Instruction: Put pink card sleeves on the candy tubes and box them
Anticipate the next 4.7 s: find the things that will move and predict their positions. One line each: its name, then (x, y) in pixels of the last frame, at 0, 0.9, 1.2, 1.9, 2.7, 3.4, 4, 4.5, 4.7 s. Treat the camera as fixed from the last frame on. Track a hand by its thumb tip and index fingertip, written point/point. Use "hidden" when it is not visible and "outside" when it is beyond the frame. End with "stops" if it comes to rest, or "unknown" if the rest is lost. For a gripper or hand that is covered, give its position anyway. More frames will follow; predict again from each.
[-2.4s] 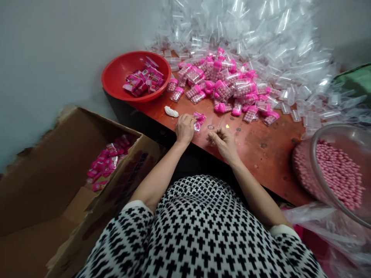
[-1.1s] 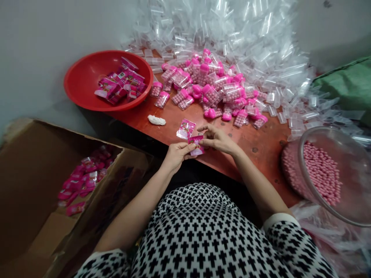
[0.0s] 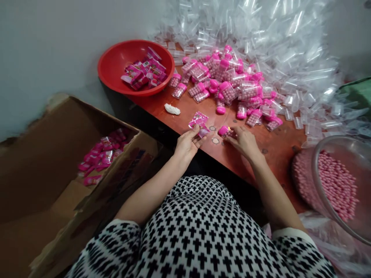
pink printed card sleeve: (203, 131) (210, 125) (213, 125) (208, 130) hidden hidden hidden hidden hidden
pink-capped candy tube: (227, 132) (215, 141) (216, 140) (210, 139) hidden hidden hidden hidden hidden
pink printed card sleeve: hidden hidden hidden hidden (200, 121) (203, 127) (187, 129) (186, 122) (188, 123)
pink-capped candy tube: (220, 106) (220, 106) (220, 106) (220, 106) (220, 106) (220, 106) (218, 106) (220, 119) (218, 125)
left hand: (199, 126)/(198, 128) (215, 129)/(211, 133) (221, 134)/(214, 140) (216, 140)/(214, 145) (200, 126)/(200, 121) (201, 127)/(200, 127) (186, 130)/(187, 132) (183, 121)/(184, 123) (187, 123)/(187, 125)
right hand: (226, 137)/(229, 132) (212, 145)/(214, 145) (213, 145)/(214, 146) (212, 144)/(219, 142) (210, 141)/(213, 144) (204, 126)/(212, 119) (218, 106)/(212, 104) (225, 120)/(224, 119) (223, 130)/(222, 123)

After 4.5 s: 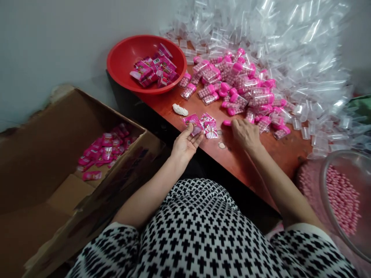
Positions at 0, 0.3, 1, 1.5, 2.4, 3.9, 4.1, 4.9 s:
pink printed card sleeve: (194, 124) (196, 126) (204, 125) (209, 125) (208, 127) hidden hidden hidden
pink-capped candy tube: (229, 124) (226, 129) (214, 141) (213, 140) (214, 140) hidden hidden hidden
left hand: (192, 124)/(193, 125) (196, 126)/(196, 128) (204, 122)/(205, 129) (217, 130)/(212, 135) (222, 134)/(215, 141) (213, 150)/(209, 151) (210, 152)/(206, 154) (191, 129)/(188, 122)
right hand: (234, 125)/(232, 123) (231, 134)/(230, 127) (214, 145)/(219, 144) (212, 147)/(218, 144) (212, 149)/(217, 146) (182, 158)/(196, 138) (181, 157)/(196, 147) (212, 142)/(209, 139)

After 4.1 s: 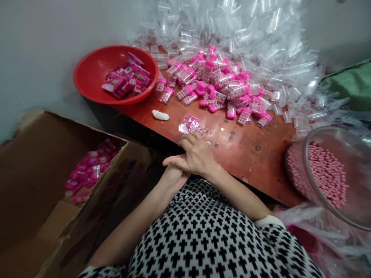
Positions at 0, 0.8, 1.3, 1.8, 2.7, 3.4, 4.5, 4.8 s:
pink printed card sleeve: (190, 124) (190, 124) (195, 123) (208, 137) (193, 132) (200, 126) (202, 123) (199, 125)
pink-capped candy tube: (244, 116) (244, 116) (244, 116) (232, 125) (203, 148) (206, 144) (206, 140) (204, 144)
left hand: (193, 152)/(190, 155) (169, 132)/(167, 126) (197, 133)/(199, 127) (209, 136)/(204, 140) (191, 126)/(190, 131) (208, 133)/(205, 139) (210, 134)/(207, 142) (208, 135)/(207, 142)
right hand: (161, 162)/(179, 149) (192, 141)/(190, 139) (202, 127)/(205, 123) (223, 120)/(225, 120) (210, 151)/(207, 149) (210, 148)/(207, 147) (209, 146)/(208, 145) (207, 147)/(205, 148)

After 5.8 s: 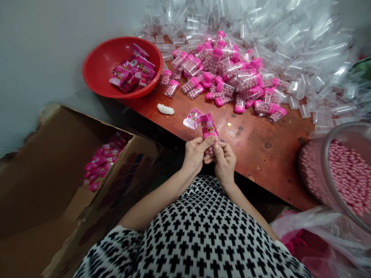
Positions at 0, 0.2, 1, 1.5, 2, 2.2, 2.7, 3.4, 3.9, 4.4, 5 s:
pink printed card sleeve: (208, 125) (208, 124) (199, 131) (198, 130) (214, 126) (213, 127) (213, 129) (207, 129) (181, 136) hidden hidden
pink-capped candy tube: (210, 144) (212, 143) (206, 147) (206, 146) (214, 140) (214, 142) (214, 144) (210, 141) (187, 141) hidden hidden
left hand: (218, 136)/(211, 147) (213, 136)/(214, 146) (213, 137)/(213, 142) (206, 134)/(208, 141) (204, 134)/(210, 134) (207, 137)/(208, 135) (205, 142)/(208, 145) (214, 139)/(211, 144) (185, 143)/(185, 147) (191, 124)/(189, 115) (199, 124)/(199, 118)
right hand: (216, 144)/(214, 146) (217, 143)/(214, 149) (209, 149)/(209, 148) (211, 147)/(208, 148) (218, 142)/(209, 146) (218, 142)/(210, 148) (219, 145)/(212, 147) (213, 148)/(214, 145) (192, 146)/(197, 144) (199, 142)/(199, 148) (201, 116)/(208, 112)

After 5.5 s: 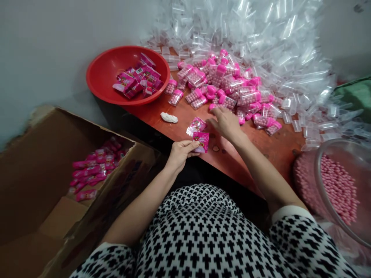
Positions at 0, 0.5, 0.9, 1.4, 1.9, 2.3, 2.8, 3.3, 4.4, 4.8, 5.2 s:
pink printed card sleeve: (201, 141) (194, 142) (196, 141) (205, 143) (208, 135) (214, 136) (214, 138) (212, 159) (208, 138) (211, 144) (196, 148)
pink-capped candy tube: hidden (224, 118) (225, 138) (213, 151) (215, 150) (218, 152) (216, 151) (215, 153) (210, 153) (213, 152) (200, 153)
left hand: (202, 142)/(200, 145) (195, 135)/(193, 141) (194, 133)/(191, 137) (205, 133)/(204, 140) (216, 142)/(211, 145) (221, 146)/(217, 150) (221, 148)/(217, 154) (217, 162)/(214, 168) (214, 147)/(211, 152) (215, 154)/(214, 160) (206, 160)/(207, 164)
right hand: (208, 120)/(208, 117) (224, 121)/(226, 120) (222, 144)/(225, 142) (209, 156)/(213, 154) (209, 155)/(213, 154) (211, 155)/(215, 155) (209, 156)/(214, 157) (221, 145)/(220, 146) (212, 160)/(214, 157) (212, 160)/(214, 160) (204, 157)/(211, 156)

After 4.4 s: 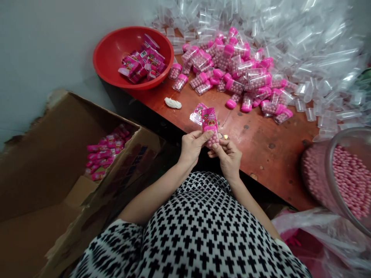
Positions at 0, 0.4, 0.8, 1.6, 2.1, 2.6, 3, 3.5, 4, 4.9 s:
pink printed card sleeve: (209, 121) (213, 127) (198, 131) hidden hidden hidden hidden hidden hidden hidden
pink-capped candy tube: (212, 137) (214, 136) (201, 137) hidden hidden hidden hidden hidden hidden hidden
pink printed card sleeve: (198, 114) (198, 114) (198, 114) (198, 114) (198, 114) (203, 116) (202, 125) (189, 117) (200, 121) (206, 112)
pink-capped candy tube: (232, 102) (232, 102) (232, 102) (232, 102) (232, 102) (232, 102) (232, 103) (226, 117) (212, 131) (213, 132)
left hand: (215, 131)/(212, 137) (217, 137)/(215, 144) (207, 143)/(208, 148) (174, 101)/(174, 99) (200, 117)/(203, 113) (205, 120)/(203, 116) (206, 127)/(202, 131) (189, 114)/(192, 116) (198, 115)/(201, 120) (213, 118)/(209, 127)
right hand: (213, 144)/(216, 142) (214, 144)/(216, 145) (205, 141)/(213, 141) (195, 140)/(198, 146) (205, 130)/(208, 137) (207, 114)/(213, 109) (229, 103)/(223, 100) (222, 120)/(226, 117) (209, 133)/(213, 132) (210, 133)/(212, 133)

